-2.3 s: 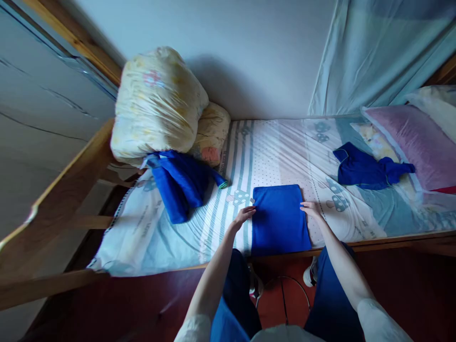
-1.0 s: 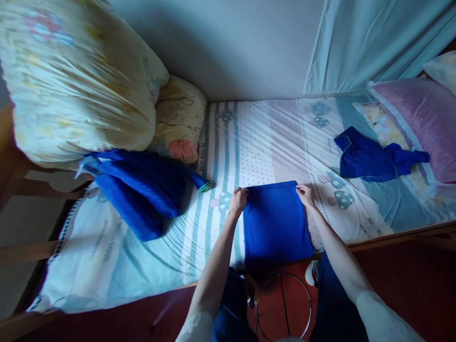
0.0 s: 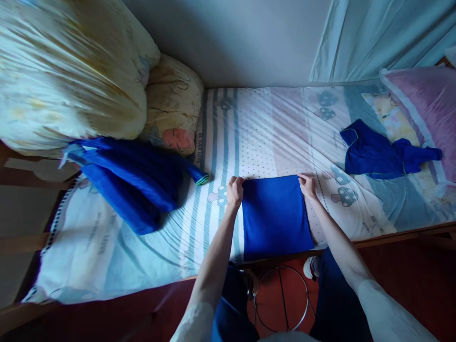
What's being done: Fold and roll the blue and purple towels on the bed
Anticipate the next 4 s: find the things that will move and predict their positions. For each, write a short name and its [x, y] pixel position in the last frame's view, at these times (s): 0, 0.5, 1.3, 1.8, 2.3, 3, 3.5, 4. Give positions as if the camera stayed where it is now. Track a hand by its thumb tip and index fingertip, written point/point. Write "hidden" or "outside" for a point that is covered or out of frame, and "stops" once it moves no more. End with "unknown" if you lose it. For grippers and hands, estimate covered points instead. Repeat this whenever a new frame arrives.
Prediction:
left hand: [240, 179]/[244, 180] [255, 190]/[248, 177] [270, 223]/[267, 207] [249, 242]/[243, 228] [245, 252]/[246, 243] [249, 247]/[244, 250] [244, 259]/[246, 257] [247, 259]/[247, 252]
right hand: [299, 178]/[295, 174] [289, 188]/[294, 174] [280, 218]/[280, 203] [295, 228]/[296, 213] [312, 241]/[307, 229] [310, 239]/[311, 241] [310, 248]/[313, 252] [309, 247]/[308, 241]

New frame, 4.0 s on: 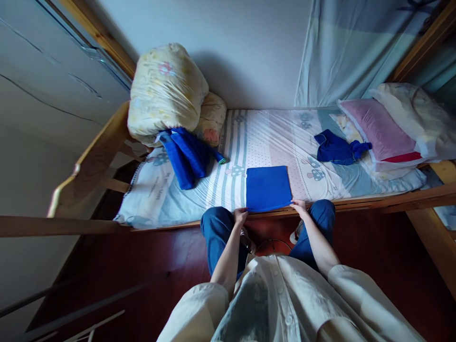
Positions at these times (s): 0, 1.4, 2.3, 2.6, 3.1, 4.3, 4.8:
left hand: [248, 211]/[248, 208] [246, 203]/[245, 204] [246, 203]/[244, 203] [253, 206]/[254, 200] [250, 210]/[254, 200] [247, 203]/[248, 200] [245, 202]/[245, 203]

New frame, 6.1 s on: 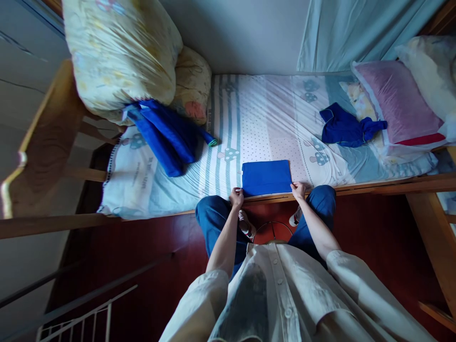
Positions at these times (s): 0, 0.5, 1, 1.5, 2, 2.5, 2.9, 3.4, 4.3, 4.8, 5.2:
blue towel with white tag: [266, 178] [267, 178] [267, 177] [266, 183] [267, 182] [267, 180] [267, 183] [267, 184] [267, 183] [267, 183] [267, 187]
left hand: [240, 190]/[241, 188] [249, 197]/[250, 187] [245, 195]/[249, 185] [246, 199]/[251, 192] [243, 199]/[248, 190] [242, 188]/[241, 187] [240, 189]/[241, 190] [241, 191]/[242, 192] [253, 196]/[252, 186] [246, 195]/[250, 184] [246, 198]/[251, 188]
right hand: [291, 183]/[291, 184] [285, 192]/[282, 184] [289, 190]/[284, 182] [290, 194]/[284, 189] [290, 191]/[286, 186] [288, 184]/[289, 186] [290, 184]/[289, 186] [289, 187]/[290, 189] [282, 194]/[280, 184] [288, 189]/[282, 182] [289, 193]/[283, 186]

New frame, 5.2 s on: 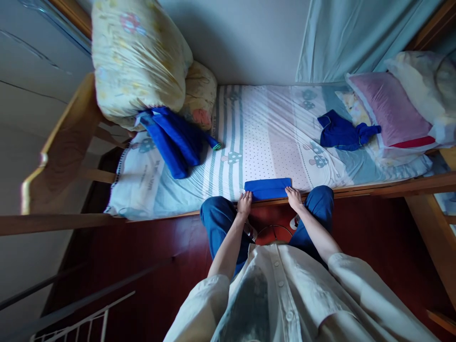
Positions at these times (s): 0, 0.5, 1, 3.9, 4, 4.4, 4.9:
blue towel with white tag: [269, 189] [268, 189] [268, 186] [191, 149] [176, 148] [181, 153] [181, 145]
left hand: [248, 200]/[252, 190] [246, 199]/[249, 190] [244, 187]/[243, 187] [211, 166]/[198, 156] unknown
right hand: [290, 194]/[283, 188] [289, 191]/[286, 186] [287, 183]/[289, 186] [160, 145]/[176, 142] [148, 143]/[165, 140] [158, 150]/[166, 143] [161, 143]/[168, 134]

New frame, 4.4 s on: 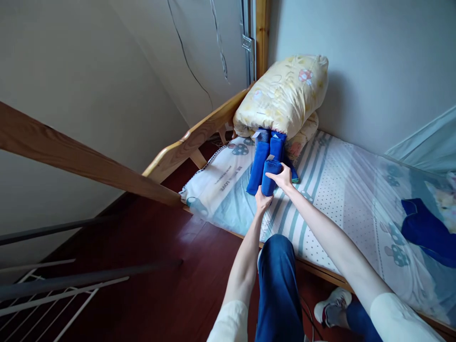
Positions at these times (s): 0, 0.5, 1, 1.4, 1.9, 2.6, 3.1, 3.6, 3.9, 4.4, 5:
blue towel with white tag: [271, 178] [271, 168] [271, 163] [275, 168] stops
blue towel with green trim: [429, 231] [429, 231] [429, 231] [429, 231] [429, 231] [429, 231] [427, 232] outside outside [442, 326] [424, 319]
left hand: [272, 193]/[266, 186] [273, 185]/[266, 177] [274, 186]/[265, 173] [285, 198]/[287, 190] [322, 269]/[328, 255] [318, 262]/[324, 246] [307, 257]/[314, 247] [316, 259]/[322, 244] [344, 285]/[344, 261] [366, 334]/[356, 317] [348, 306]/[346, 297]
right hand: [265, 172]/[272, 167] [266, 164]/[273, 158] [268, 167]/[277, 156] [296, 200]/[300, 191] [387, 277]/[388, 273] unknown

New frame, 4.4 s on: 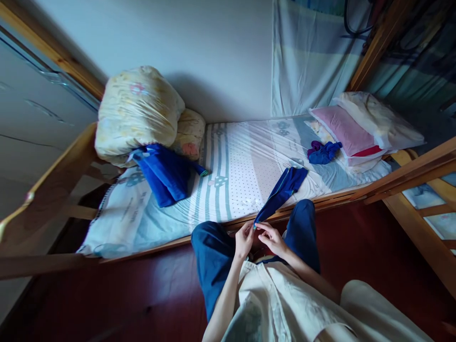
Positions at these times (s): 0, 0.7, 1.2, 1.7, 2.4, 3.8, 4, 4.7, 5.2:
blue towel with green trim: [282, 192] [282, 195] [275, 199] [249, 220] [210, 208] [260, 192] [267, 189] [251, 161] [255, 176]
left hand: [254, 225]/[257, 223] [252, 220]/[252, 217] [238, 219]/[249, 216] [220, 222]/[236, 214] [104, 198]/[126, 192] [164, 176]/[165, 179] [184, 169]/[190, 170] [197, 184]/[206, 179] [213, 208]/[218, 208]
right hand: [258, 237]/[253, 225] [250, 245]/[245, 234] [269, 204]/[266, 195] [267, 201]/[262, 201] [285, 181]/[280, 181] [330, 159]/[330, 159] [318, 150]/[318, 153] [302, 161]/[297, 161] [300, 188]/[296, 189]

